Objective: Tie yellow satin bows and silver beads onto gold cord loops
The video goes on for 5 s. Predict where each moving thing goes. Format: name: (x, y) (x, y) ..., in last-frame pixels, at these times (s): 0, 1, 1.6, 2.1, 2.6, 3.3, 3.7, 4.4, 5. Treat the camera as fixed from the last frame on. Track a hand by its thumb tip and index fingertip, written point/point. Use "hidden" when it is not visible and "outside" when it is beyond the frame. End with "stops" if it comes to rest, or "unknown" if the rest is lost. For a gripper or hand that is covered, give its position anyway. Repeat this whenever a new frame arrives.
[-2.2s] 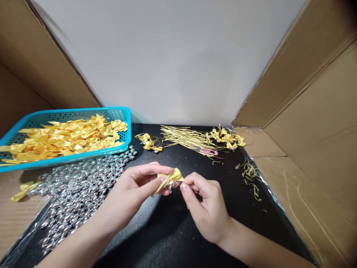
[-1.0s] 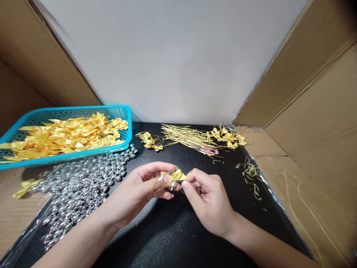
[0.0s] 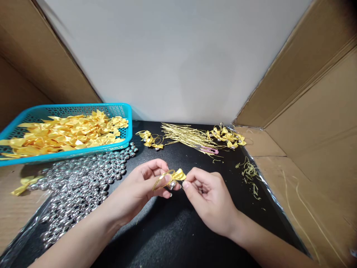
yellow satin bow with silver bead and gold cord loop: (175, 177) (176, 179) (175, 179) (176, 179) (176, 180) (177, 180) (178, 181) (178, 184) (178, 186)
left hand: (175, 176)/(167, 177) (176, 178)/(170, 179) (177, 178)/(176, 181) (177, 178)/(176, 181) (176, 179)/(175, 181) (175, 179)/(173, 175) (178, 180)/(177, 183) (180, 182)/(173, 182) (178, 186)/(174, 189)
right hand: (184, 186)/(185, 197) (185, 188)/(190, 200) (187, 189)/(192, 199) (188, 188)/(192, 198) (187, 188)/(191, 198) (184, 187)/(189, 198) (187, 188)/(191, 199) (188, 191)/(192, 204) (188, 196)/(196, 204)

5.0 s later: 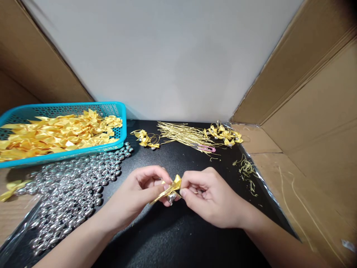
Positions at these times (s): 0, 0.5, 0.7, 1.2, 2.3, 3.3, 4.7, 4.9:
left hand: (174, 186)/(170, 190) (175, 186)/(170, 186) (176, 187)/(169, 187) (176, 186)/(169, 185) (175, 189)/(171, 191) (176, 189)/(175, 182) (175, 186)/(160, 188) (176, 182)/(160, 182)
right hand: (184, 196)/(192, 204) (183, 196)/(191, 205) (183, 195)/(191, 203) (183, 193)/(190, 202) (184, 197)/(192, 204) (178, 192)/(181, 201) (183, 178)/(175, 186) (183, 182)/(176, 190)

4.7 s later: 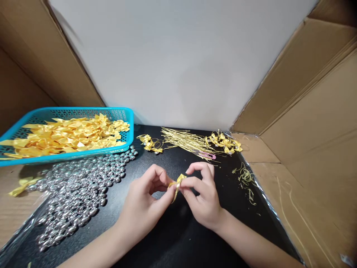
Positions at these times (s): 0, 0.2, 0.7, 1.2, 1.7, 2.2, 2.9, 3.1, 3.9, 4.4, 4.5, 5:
yellow satin bow with silver bead and gold cord loop: (177, 185) (177, 185) (176, 184) (173, 181) (162, 164) (164, 165) (173, 178) (175, 175) (177, 187) (169, 178) (168, 177) (169, 175)
left hand: (178, 188)/(165, 189) (179, 185)/(165, 184) (178, 183)/(163, 179) (174, 178)/(159, 177) (162, 164)/(149, 166) (162, 166)/(153, 167) (174, 178)/(175, 178) (175, 179)/(172, 177) (182, 190)/(183, 187) (176, 178)/(174, 178) (175, 175)/(172, 176) (175, 174)/(175, 173)
right hand: (185, 182)/(178, 189) (186, 185)/(179, 192) (176, 189)/(178, 191) (183, 191)/(180, 198) (180, 200)/(183, 201) (191, 208)/(198, 205) (183, 188)/(175, 187) (189, 178)/(186, 177) (174, 184)/(180, 189) (204, 163)/(200, 164) (208, 162)/(207, 159) (208, 162)/(202, 153)

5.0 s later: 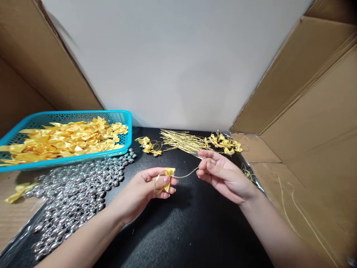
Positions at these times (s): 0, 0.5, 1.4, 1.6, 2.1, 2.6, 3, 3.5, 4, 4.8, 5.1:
yellow satin bow with silver bead and gold cord loop: (167, 179) (156, 168) (154, 168) (154, 170) (166, 180) (172, 192) (178, 197) stops
left hand: (173, 177)/(173, 176) (164, 169)/(163, 165) (162, 165)/(161, 165) (162, 166)/(160, 166) (173, 175)/(172, 183) (180, 189)/(178, 194) (182, 194)/(182, 199) (182, 191)/(181, 193) (180, 191)/(180, 195) (181, 193)/(179, 200) (181, 193)/(179, 200)
right hand: (207, 164)/(200, 155) (210, 158)/(208, 155) (200, 168)/(202, 175) (205, 167)/(206, 173) (187, 170)/(189, 176) (202, 159)/(203, 163) (188, 199)/(185, 204) stops

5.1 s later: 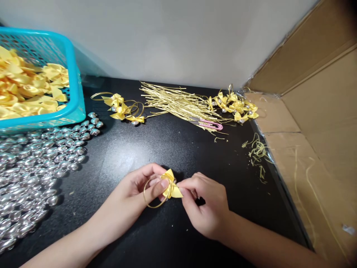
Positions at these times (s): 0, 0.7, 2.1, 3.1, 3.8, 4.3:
left hand: (174, 182)/(171, 188) (173, 187)/(170, 187) (170, 192)/(167, 186) (170, 195)/(170, 197) (172, 192)/(173, 187) (172, 194)/(177, 191)

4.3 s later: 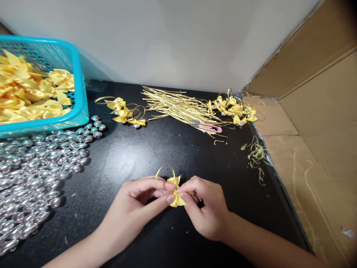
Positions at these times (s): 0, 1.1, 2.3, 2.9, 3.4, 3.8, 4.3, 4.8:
yellow satin bow with silver bead and gold cord loop: (176, 191) (175, 190) (170, 188) (171, 190) (173, 193) (176, 198) (171, 193) (165, 192)
left hand: (173, 197)/(177, 193) (168, 196)/(168, 201) (162, 193)/(163, 199) (165, 197)/(166, 202) (166, 199)/(169, 208) (168, 203)/(171, 215) (165, 202)/(169, 211) (164, 195)/(161, 204)
right hand: (183, 192)/(181, 202) (183, 192)/(180, 199) (180, 205)/(179, 207) (176, 202)/(183, 203) (176, 205)/(187, 195) (180, 195)/(175, 196) (169, 203)/(170, 203) (164, 199)/(168, 197)

